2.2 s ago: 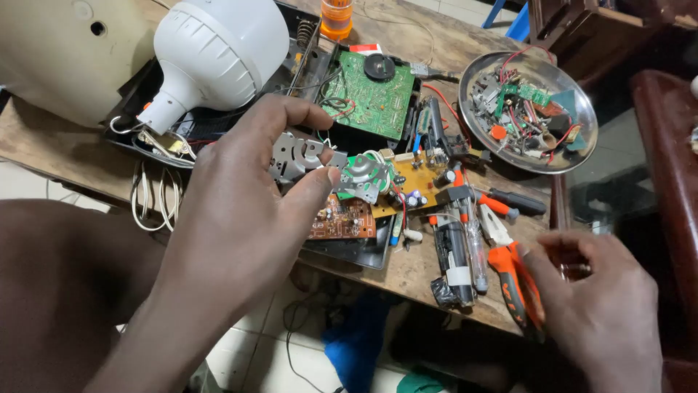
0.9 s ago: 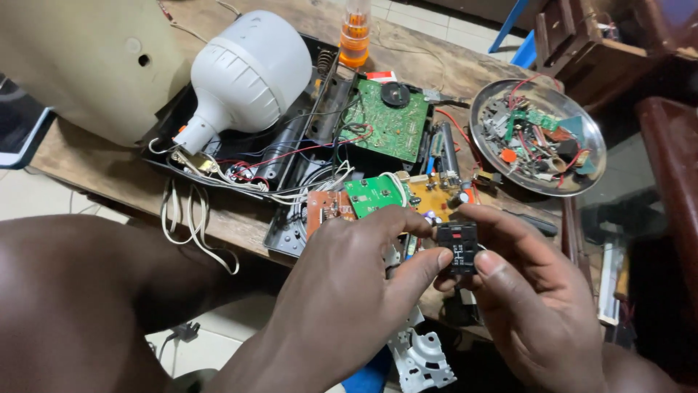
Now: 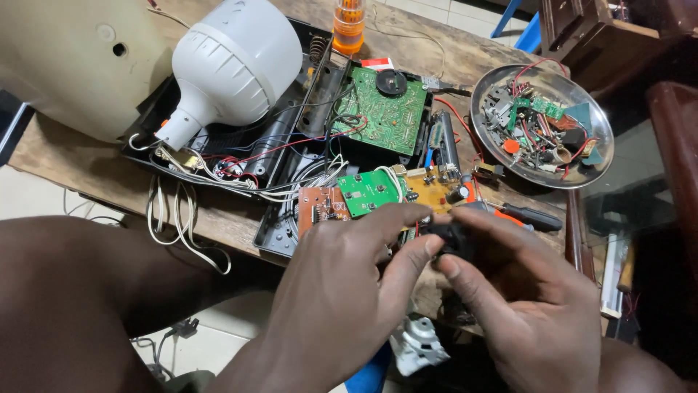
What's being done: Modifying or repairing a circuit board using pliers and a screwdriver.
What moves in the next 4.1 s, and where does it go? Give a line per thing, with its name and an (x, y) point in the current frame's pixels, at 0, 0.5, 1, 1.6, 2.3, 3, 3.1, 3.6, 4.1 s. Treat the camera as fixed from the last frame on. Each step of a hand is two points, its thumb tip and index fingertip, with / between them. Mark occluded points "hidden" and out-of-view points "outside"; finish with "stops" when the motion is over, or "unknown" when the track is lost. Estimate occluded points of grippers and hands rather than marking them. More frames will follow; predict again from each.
grey perforated metal plate: (414, 336) (423, 336) (422, 327) (423, 325) (414, 251) (395, 190) (395, 193) (380, 202) (362, 212)
small black plastic component: (448, 240) (452, 246) (460, 241) (461, 248) (492, 212) (503, 190) (497, 189) (489, 186) (489, 186)
left hand: (433, 242)/(432, 216) (454, 265)/(444, 228) (442, 255)/(458, 215) (440, 273)/(455, 222) (425, 239)/(415, 202) (396, 211)/(371, 198) (397, 211)/(368, 203) (395, 200)/(367, 171) (377, 179)/(374, 170)
right hand: (447, 262)/(462, 214) (454, 253)/(467, 238) (478, 264)/(491, 228) (465, 256)/(471, 222) (491, 216)/(518, 195) (499, 199)/(524, 181) (501, 197)/(512, 183) (517, 216)/(515, 208) (515, 308)/(544, 281)

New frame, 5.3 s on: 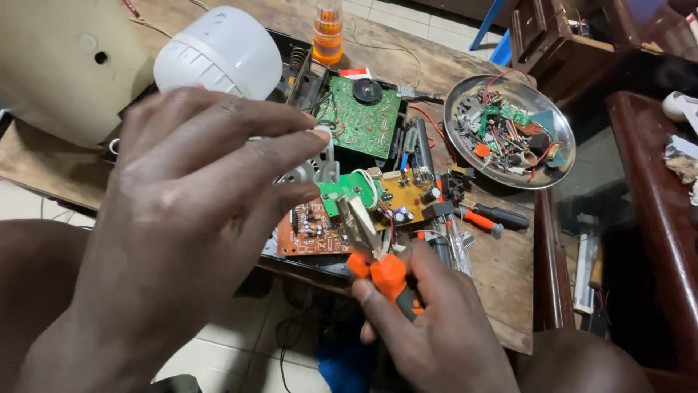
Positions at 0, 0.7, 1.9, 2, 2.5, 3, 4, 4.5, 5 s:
grey perforated metal plate: (308, 169) (253, 150) (258, 152) (267, 172) (254, 183) (244, 175) (247, 178) (243, 177) (257, 159)
orange-handled pliers: (384, 271) (384, 258) (387, 264) (382, 266) (371, 270) (369, 273) (369, 273) (342, 284) (365, 274)
left hand: (318, 174)/(318, 143) (327, 186)/(337, 179) (309, 154)/(301, 112) (280, 136)/(312, 116) (258, 126)/(292, 160) (192, 102)/(288, 157) (180, 109)/(262, 170) (182, 96)/(245, 97) (276, 121)/(249, 62)
right hand: (359, 286)/(381, 293) (393, 280)/(404, 268) (383, 279)/(392, 270) (384, 285)/(392, 274) (358, 286)/(371, 276) (357, 287)/(372, 280) (346, 288)/(375, 266) (314, 293)/(339, 284) (342, 278)/(369, 287)

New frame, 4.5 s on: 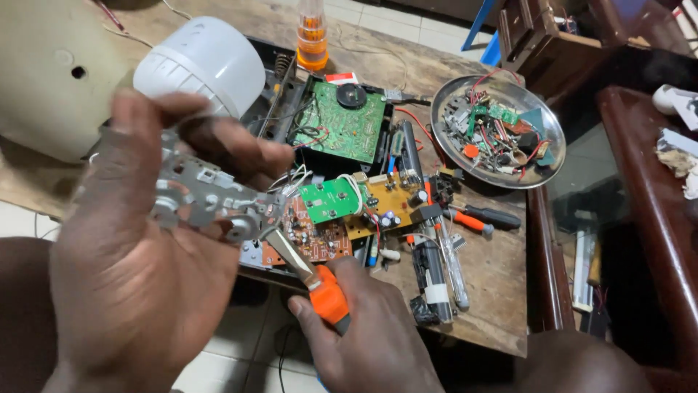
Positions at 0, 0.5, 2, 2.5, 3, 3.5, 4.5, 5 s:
grey perforated metal plate: (199, 191) (236, 169) (283, 275) (298, 274) (320, 248) (274, 205) (290, 208) (315, 223)
orange-handled pliers: (326, 293) (354, 284) (332, 329) (348, 323) (403, 292) (538, 277) (482, 271) (486, 281)
clear-handled screwdriver: (453, 267) (453, 267) (453, 267) (453, 267) (453, 267) (453, 267) (453, 267) (443, 255)
left hand: (123, 111)/(197, 109) (229, 132)/(201, 73) (335, 204)/(315, 275) (347, 200)/(287, 267) (346, 196)/(339, 241) (270, 151)/(272, 165) (280, 163)/(292, 171) (312, 185)/(330, 162)
right hand: (298, 303)/(324, 293) (327, 287)/(355, 295) (334, 300)/(353, 315) (346, 306)/(366, 319) (373, 305)/(371, 279) (514, 283)/(523, 268) (477, 265)/(495, 245) (457, 271)/(462, 258)

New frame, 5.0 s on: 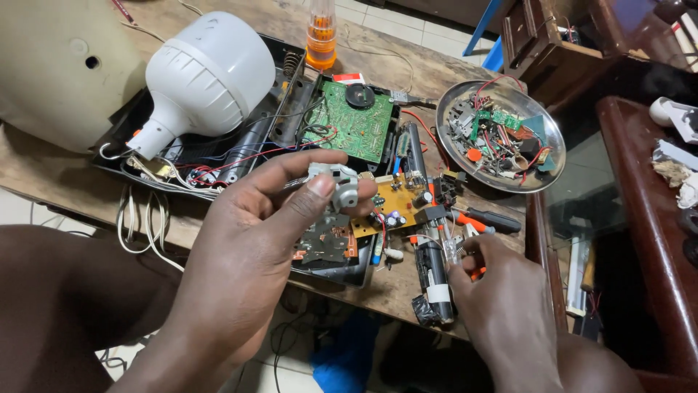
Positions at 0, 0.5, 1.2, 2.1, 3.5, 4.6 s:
grey perforated metal plate: (329, 216) (329, 218) (352, 225) (351, 207) (337, 211) (331, 262)
clear-handled screwdriver: (453, 251) (504, 247) (378, 254) (399, 256) (406, 259) (418, 253)
left hand: (329, 179)/(345, 157) (321, 177)/(333, 162) (348, 197)/(370, 158) (360, 208)/(380, 177) (365, 218)/(381, 164) (339, 182)/(390, 181)
right hand: (459, 269)/(464, 256) (519, 263)/(494, 257) (385, 262)/(368, 228) (392, 265)/(378, 234) (395, 270)/(386, 227) (391, 264)/(386, 217)

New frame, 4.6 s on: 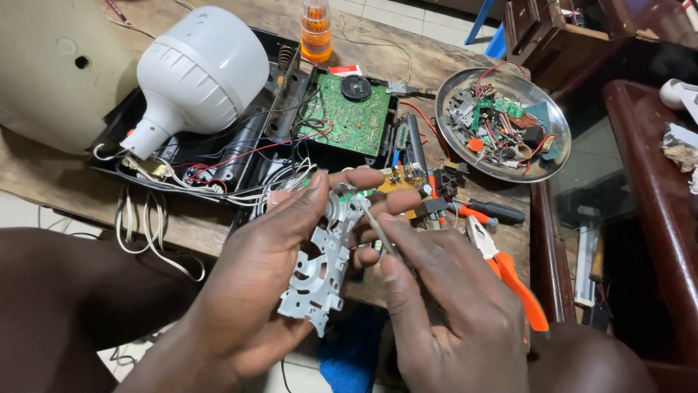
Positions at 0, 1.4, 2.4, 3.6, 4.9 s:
grey perforated metal plate: (325, 260) (352, 224) (343, 281) (350, 226) (362, 229)
clear-handled screwdriver: (390, 251) (405, 266) (406, 270) (408, 251) (401, 266)
left hand: (331, 177)/(384, 174) (375, 224)/(403, 199) (374, 221)/(404, 204) (375, 235)/(373, 172) (367, 247)/(396, 172)
right hand: (386, 260)/(380, 212) (388, 259)/(383, 217) (385, 262)/(380, 222) (407, 257)/(397, 226) (403, 280)/(389, 234)

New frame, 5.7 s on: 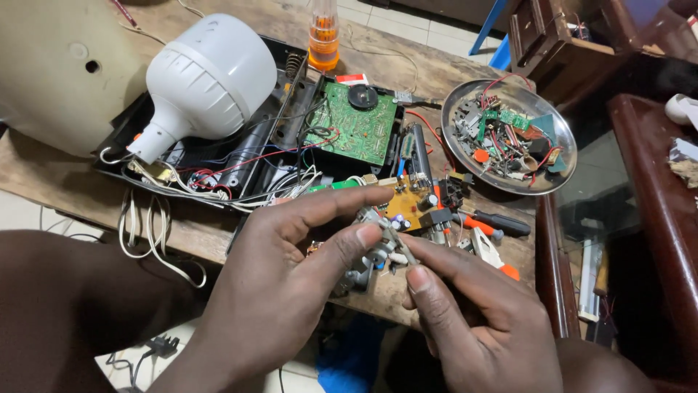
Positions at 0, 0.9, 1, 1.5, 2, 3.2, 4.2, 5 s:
grey perforated metal plate: (373, 246) (368, 244) (367, 243) (367, 246) (367, 246) (367, 250) (353, 259) (394, 278)
clear-handled screwdriver: (412, 262) (416, 266) (420, 266) (414, 265) (433, 283) (413, 265) (387, 258) (457, 274)
left hand: (380, 229)/(397, 191) (376, 227)/(395, 189) (374, 226)/(392, 192) (375, 228)/(391, 190) (377, 226)/(393, 185) (378, 229)/(393, 192) (367, 233)/(377, 234) (375, 228)/(392, 208)
right hand: (415, 274)/(403, 239) (415, 277)/(407, 241) (424, 280)/(415, 245) (414, 275)/(404, 246) (449, 277)/(408, 248) (417, 277)/(409, 248) (392, 268)/(392, 257) (413, 267)/(427, 232)

